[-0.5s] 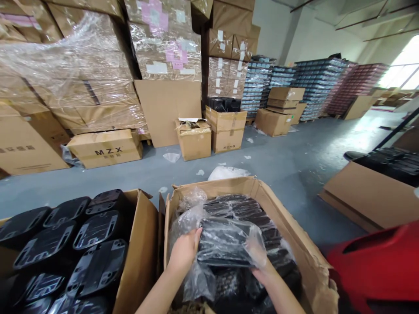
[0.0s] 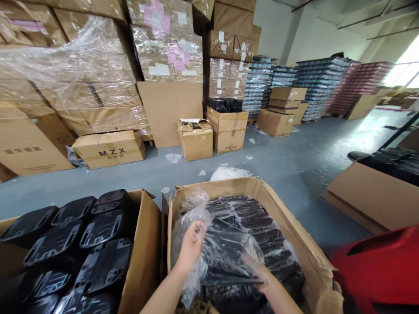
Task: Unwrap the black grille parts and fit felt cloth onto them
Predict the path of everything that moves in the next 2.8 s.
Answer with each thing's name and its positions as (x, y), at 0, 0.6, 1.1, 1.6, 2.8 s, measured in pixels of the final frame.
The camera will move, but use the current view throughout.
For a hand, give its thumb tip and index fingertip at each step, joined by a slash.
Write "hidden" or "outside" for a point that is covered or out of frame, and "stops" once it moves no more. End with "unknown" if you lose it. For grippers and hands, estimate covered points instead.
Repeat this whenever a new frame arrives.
black perforated grille part: (227, 244) (224, 247) (261, 221) (249, 226) (238, 240)
clear plastic bag: (226, 249) (196, 242) (204, 232) hidden (206, 234)
left hand: (208, 232)/(210, 236) (171, 220)/(173, 223) (198, 228)/(196, 227) unknown

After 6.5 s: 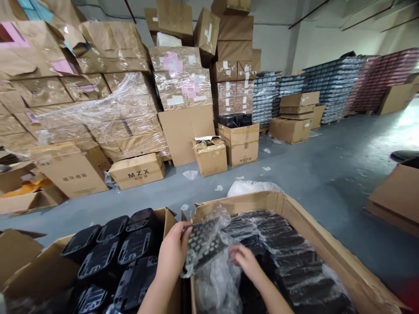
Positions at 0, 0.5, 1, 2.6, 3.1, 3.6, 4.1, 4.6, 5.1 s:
black perforated grille part: (206, 243) (230, 243) (228, 241) (259, 283) hidden hidden hidden hidden hidden
clear plastic bag: (208, 244) (228, 245) (226, 242) (281, 235) (230, 243) (219, 250) (217, 239) hidden hidden
left hand: (189, 230)/(191, 230) (200, 244)/(199, 244) (201, 246)/(201, 252) (245, 306)/(247, 290) outside/(226, 308) (219, 282)/(223, 285) (234, 246)/(238, 224) (228, 255)/(231, 253) (213, 277)/(214, 271)
right hand: (229, 258)/(226, 251) (250, 238)/(248, 247) (252, 238)/(249, 251) (309, 243)/(308, 240) (239, 239)/(233, 236) (214, 257)/(212, 260) (272, 289)/(262, 257) outside/(252, 270) (255, 283)/(246, 274)

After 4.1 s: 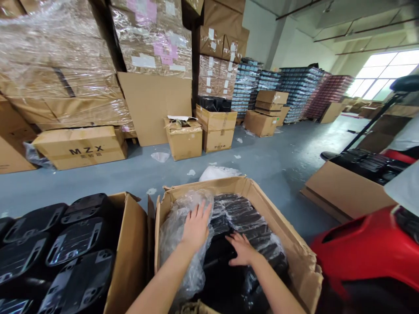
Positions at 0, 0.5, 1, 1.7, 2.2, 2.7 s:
stack of black grille parts: hidden hidden hidden (221, 244) (226, 237) (249, 215)
left hand: (203, 230)/(209, 209) (196, 238)/(199, 236) (179, 262)/(181, 256) (192, 272)/(188, 272) (200, 246)/(200, 228) (188, 267)/(192, 262)
right hand: (233, 262)/(227, 236) (228, 286)/(217, 248) (218, 259)/(211, 252) (244, 247)/(231, 236) (247, 236)/(236, 228) (262, 222)/(264, 220)

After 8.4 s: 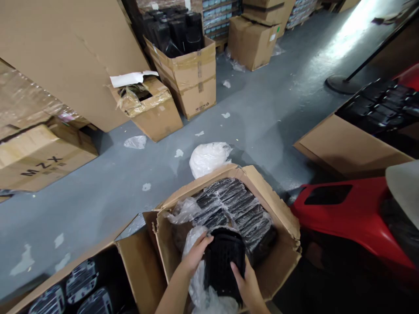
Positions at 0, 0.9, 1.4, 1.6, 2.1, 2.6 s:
stack of black grille parts: (225, 262) (240, 264) (249, 281) (251, 279) (265, 273) (276, 268)
black perforated grille part: hidden (215, 239) (216, 253) (220, 249) (237, 240) (255, 231)
left hand: (211, 234)/(212, 230) (193, 229)/(195, 232) (193, 242)/(196, 246) (199, 249)/(202, 252) (203, 232)/(206, 238) (183, 225)/(180, 221)
right hand: (234, 262)/(235, 249) (248, 260)/(244, 256) (254, 272)/(249, 272) (258, 271)/(253, 271) (270, 270)/(264, 268) (281, 266)/(277, 260)

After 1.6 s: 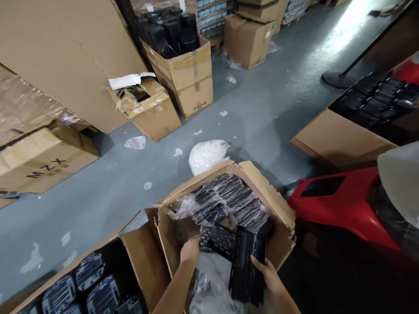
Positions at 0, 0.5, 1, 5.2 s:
stack of black grille parts: (247, 265) (261, 260) (272, 255) hidden
black perforated grille part: (218, 240) (234, 232) (251, 224) hidden
left hand: (198, 240)/(201, 243) (202, 224)/(205, 230) (183, 218)/(180, 215) unknown
right hand: (253, 258)/(249, 259) (265, 257)/(260, 256) (276, 253)/(272, 249) unknown

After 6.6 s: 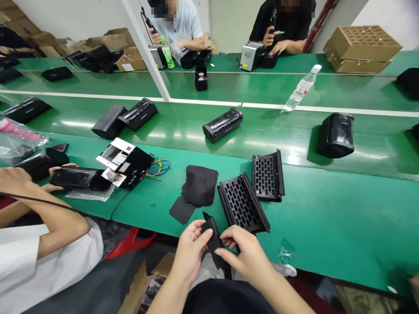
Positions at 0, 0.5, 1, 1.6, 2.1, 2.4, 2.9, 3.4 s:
black perforated grille part: (242, 205) (242, 205) (242, 205) (242, 205) (242, 205) (242, 205) (242, 205) (252, 211)
black felt cloth: (213, 237) (223, 244) (266, 225) (276, 232) (271, 229) (257, 236) (241, 212) (241, 211)
black felt cloth: (211, 235) (220, 242) (206, 218) (208, 199) stops
left hand: (211, 229)/(205, 224) (223, 242)/(218, 252) (187, 205)/(191, 207) (226, 210)/(221, 195) (248, 234)/(244, 220) (241, 235)/(241, 224) (237, 184)/(238, 185) (239, 184)/(239, 184)
right hand: (222, 249)/(224, 244) (230, 247)/(227, 255) (301, 226)/(295, 230) (301, 221)/(295, 218) (303, 220)/(286, 219) (283, 233)/(274, 233) (248, 224)/(246, 243) (259, 225)/(262, 237)

